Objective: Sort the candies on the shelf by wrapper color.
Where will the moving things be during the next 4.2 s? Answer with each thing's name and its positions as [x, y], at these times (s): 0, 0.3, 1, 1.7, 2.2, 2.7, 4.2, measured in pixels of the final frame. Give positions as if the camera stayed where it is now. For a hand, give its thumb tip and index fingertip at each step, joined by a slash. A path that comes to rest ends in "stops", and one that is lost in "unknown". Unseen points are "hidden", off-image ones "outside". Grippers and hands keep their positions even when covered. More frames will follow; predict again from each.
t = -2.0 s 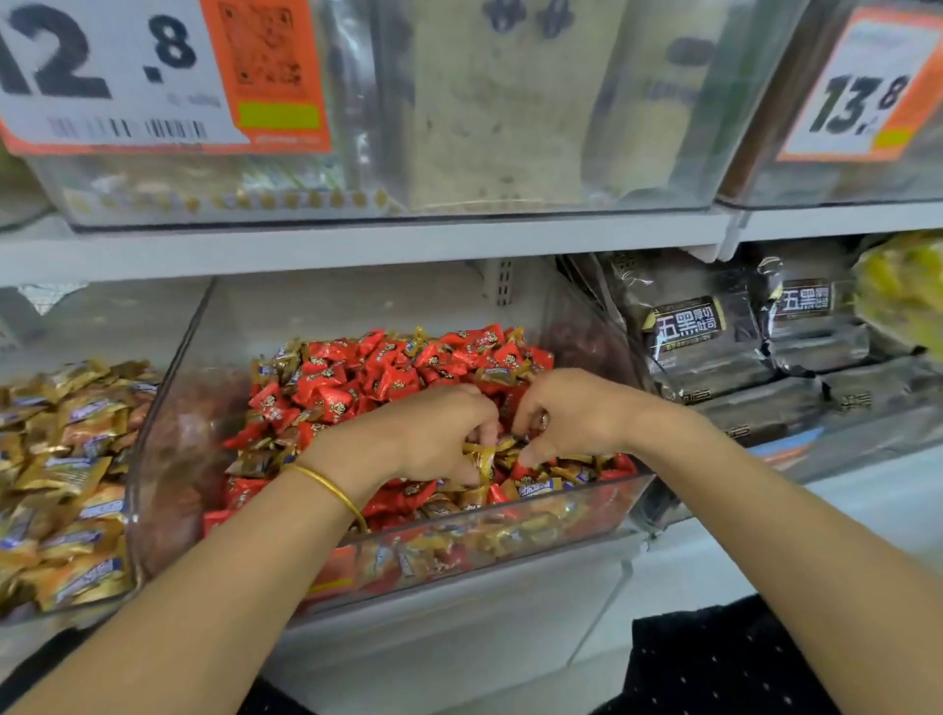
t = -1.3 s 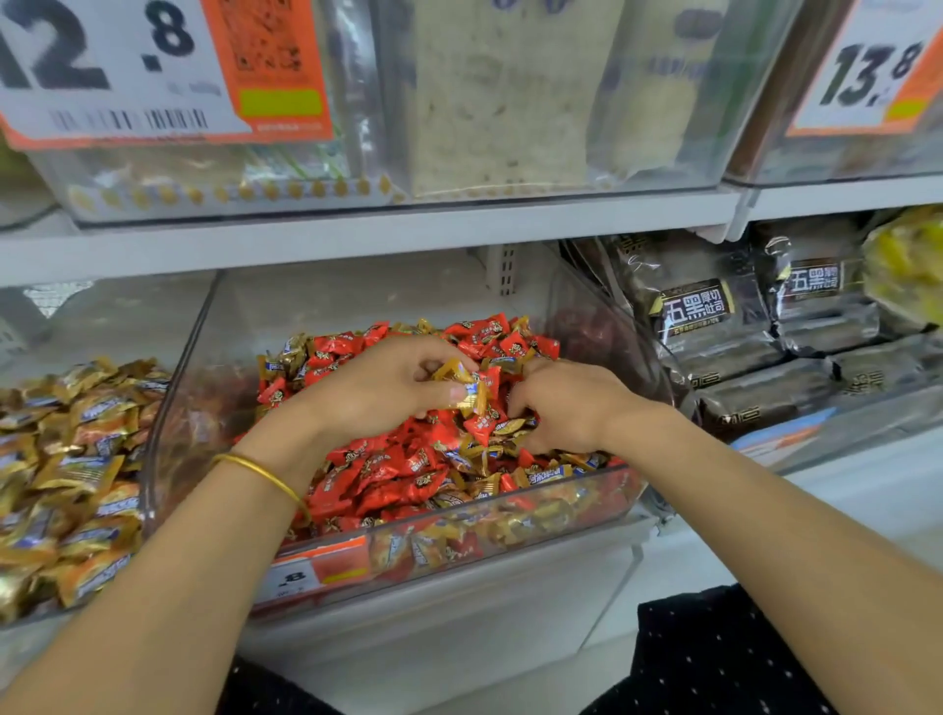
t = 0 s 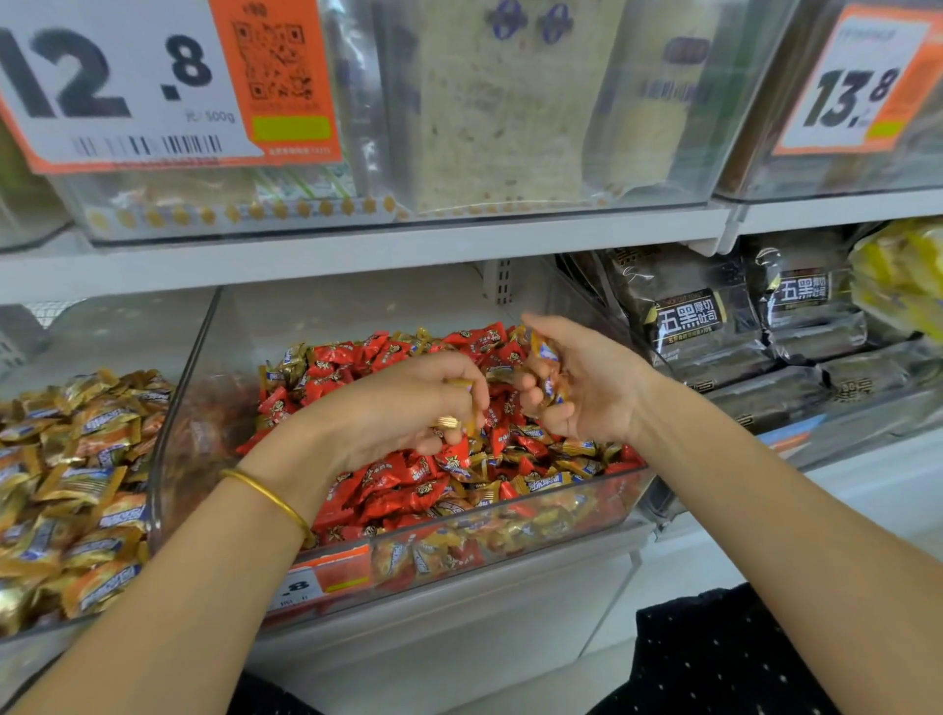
bunch of gold-wrapped candies: [451, 425] [470, 464] [454, 468] [455, 425] [332, 371] hidden hidden
bunch of gold-wrapped candies: [545, 372] [565, 407] [540, 426] [530, 452] [464, 395] hidden hidden
left hand: [476, 417]/[495, 410] [489, 500]/[498, 480] [471, 508]/[488, 502] [477, 430]/[489, 420] [344, 363]/[354, 359] outside [416, 472]/[426, 443]
right hand: [518, 322]/[543, 367] [535, 455]/[524, 456] [531, 444]/[547, 433] [505, 489]/[505, 482] [436, 386]/[446, 385] outside [473, 494]/[467, 455]

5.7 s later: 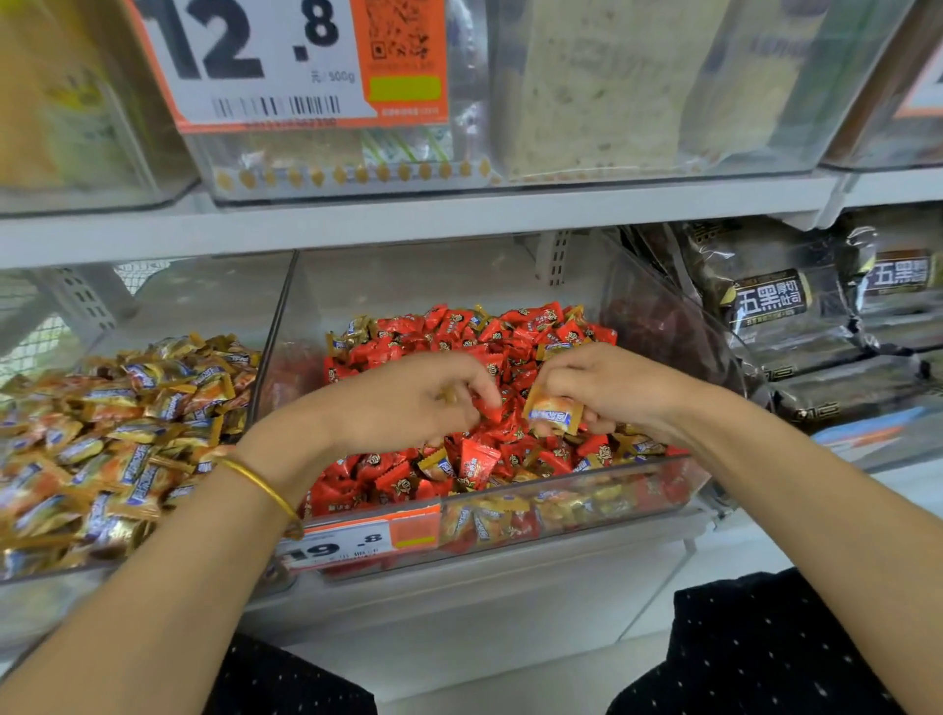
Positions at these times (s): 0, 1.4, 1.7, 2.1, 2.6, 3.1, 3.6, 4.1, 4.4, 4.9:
bunch of gold-wrapped candies: [449, 395] [431, 431] [463, 438] [444, 446] [428, 414] [457, 443] [476, 412] [470, 446] [460, 435] [442, 414]
bunch of gold-wrapped candies: [554, 413] [522, 419] [545, 395] [552, 432] [502, 452] [560, 431] [537, 443] [606, 404] [614, 401] [604, 417]
left hand: [479, 415]/[500, 407] [444, 452]/[450, 437] [467, 438]/[504, 441] [470, 475]/[473, 484] [439, 393]/[460, 389] [470, 466]/[501, 461] [492, 410]/[483, 406] [505, 476]/[515, 484] [481, 495]/[499, 519] [475, 521]/[479, 513]
right hand: [544, 389]/[544, 412] [508, 408]/[502, 412] [519, 385]/[512, 383] [484, 420]/[495, 421] [482, 505]/[477, 494] [512, 413]/[506, 420] [521, 493]/[520, 467] [570, 441]/[572, 432] [587, 451]/[606, 430] [574, 443]/[580, 425]

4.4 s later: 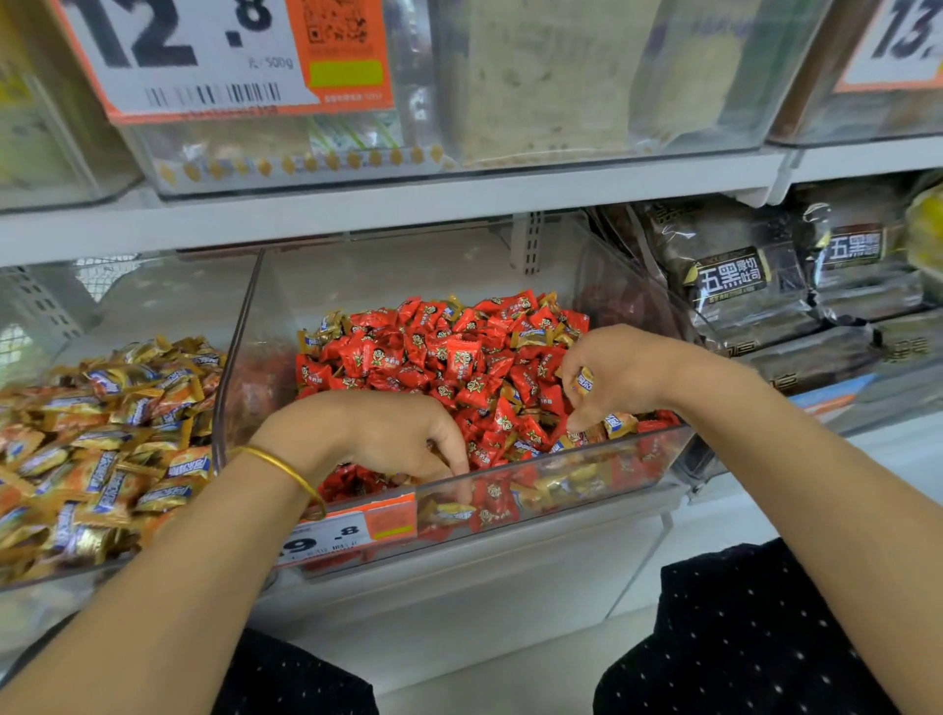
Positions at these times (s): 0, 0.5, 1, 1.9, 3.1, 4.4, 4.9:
bunch of gold-wrapped candies: [434, 424] [414, 403] [389, 379] hidden hidden hidden hidden
bunch of gold-wrapped candies: [585, 383] [576, 399] [506, 355] hidden hidden hidden hidden
bunch of gold-wrapped candies: hidden hidden hidden hidden hidden [529, 347] [571, 367]
left hand: [458, 482]/[476, 504] [453, 508]/[457, 500] [399, 377]/[389, 380] [125, 355]/[160, 284] [503, 367]/[494, 361] [493, 322]/[513, 322] [526, 373]/[527, 335]
right hand: [561, 434]/[578, 412] [548, 426]/[553, 409] [475, 361]/[488, 344] [301, 309]/[276, 298] [539, 397]/[513, 352] [509, 381]/[496, 355] [557, 348]/[532, 335]

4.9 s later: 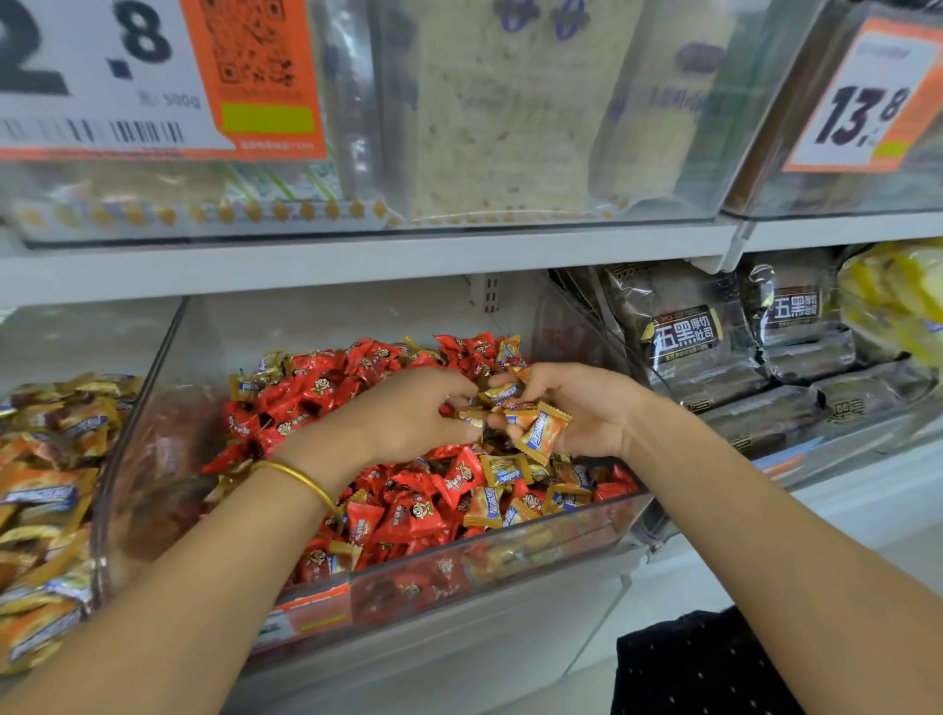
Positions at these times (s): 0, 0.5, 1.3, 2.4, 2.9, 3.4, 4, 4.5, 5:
bunch of gold-wrapped candies: [528, 422] [545, 413] [536, 406] [504, 425] [511, 422] [523, 429] [519, 431] [500, 417] hidden
bunch of gold-wrapped candies: [466, 416] [465, 425] [449, 426] [425, 401] [427, 372] [490, 384] [483, 394] [350, 376] outside
left hand: [481, 428]/[483, 385] [481, 447]/[486, 436] [460, 443]/[475, 417] [460, 365]/[455, 373] [451, 375]/[468, 343] [503, 392]/[504, 371] [491, 399]/[477, 383] [370, 356]/[357, 359] outside
right hand: [514, 401]/[488, 387] [503, 379]/[507, 387] [509, 428]/[514, 413] [488, 446]/[478, 426] [504, 422]/[491, 410] [517, 427]/[499, 419] [496, 457]/[496, 429] [435, 369]/[431, 378] outside

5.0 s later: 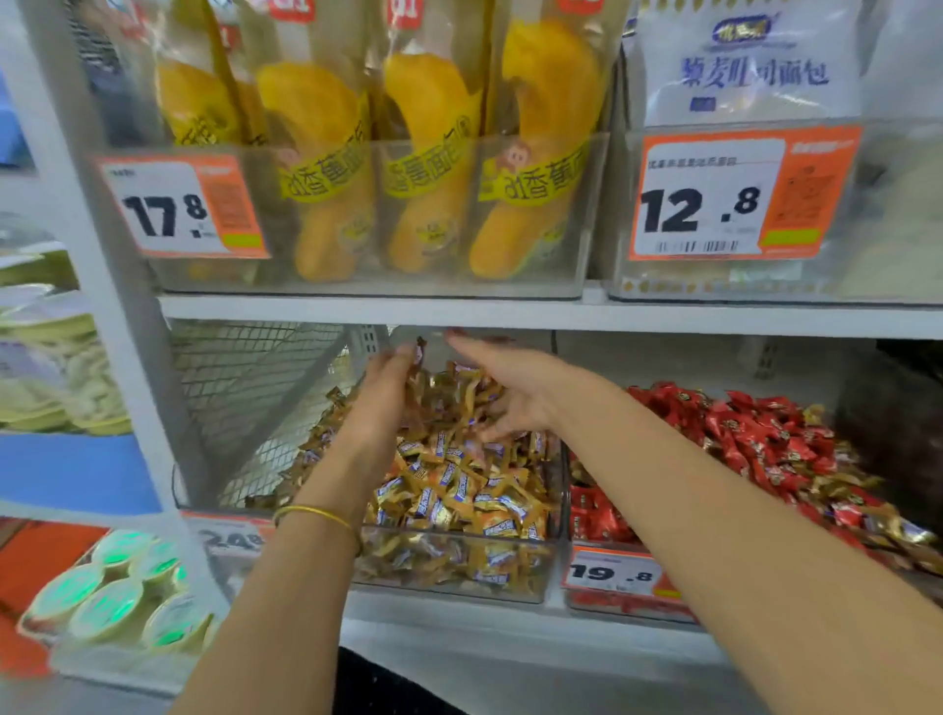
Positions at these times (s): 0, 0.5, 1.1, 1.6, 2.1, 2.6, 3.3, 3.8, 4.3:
bunch of gold-wrapped candies: hidden hidden hidden hidden [765, 471] [772, 477] [788, 437] [771, 440] [780, 481]
bunch of gold-wrapped candies: hidden hidden hidden hidden hidden hidden [871, 479] [884, 521] [837, 520]
left hand: [414, 341]/[429, 354] [600, 390]/[641, 366] [871, 573]/[862, 547] [775, 504]/[787, 509] [757, 461]/[783, 445] [788, 484]/[800, 468] [795, 421]/[795, 428] [785, 450]/[822, 462] [801, 487]/[793, 490]
right hand: [434, 346]/[448, 362] [694, 402]/[667, 395] [907, 504]/[874, 507] [827, 501]/[794, 486] [852, 502]/[803, 468] [782, 525]/[778, 480] [851, 454]/[826, 436] [837, 493]/[838, 492] [813, 517]/[820, 511]

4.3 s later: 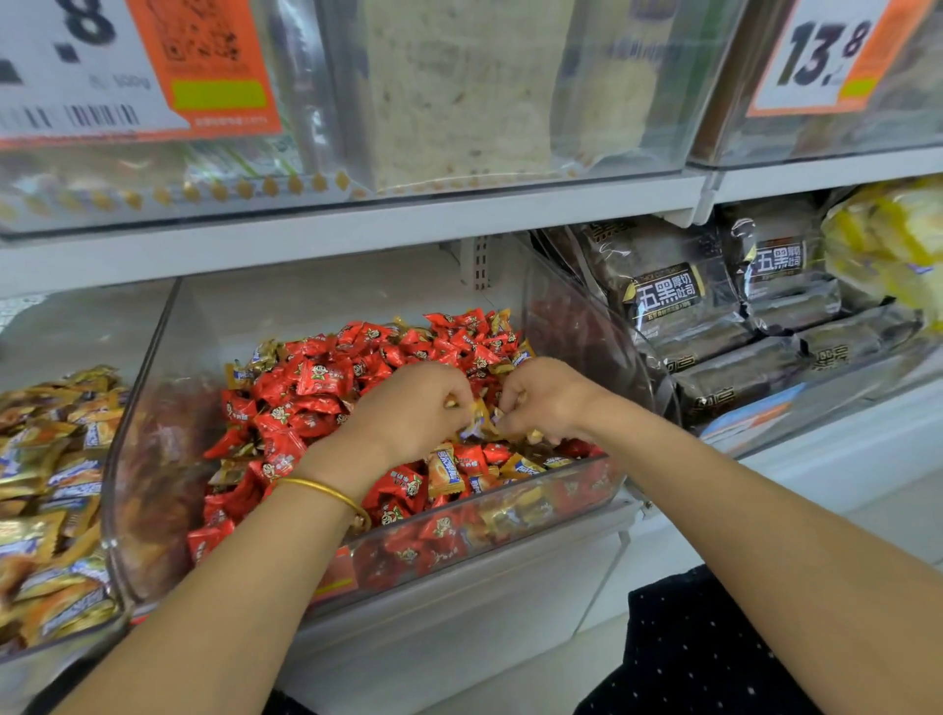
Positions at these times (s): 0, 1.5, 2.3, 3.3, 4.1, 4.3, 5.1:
bunch of gold-wrapped candies: [457, 405] [440, 456] [407, 412] hidden hidden hidden hidden
bunch of gold-wrapped candies: [513, 425] [555, 438] [509, 378] hidden hidden hidden hidden
left hand: [473, 406]/[470, 410] [455, 459]/[464, 432] [430, 380]/[410, 389] outside [481, 448]/[496, 435] [429, 429]/[441, 427] [399, 385]/[403, 356]
right hand: [494, 428]/[500, 420] [527, 429]/[515, 434] [469, 367]/[481, 359] [194, 360]/[171, 339] [546, 415]/[521, 422] [526, 417]/[506, 417] [439, 423]/[423, 384]

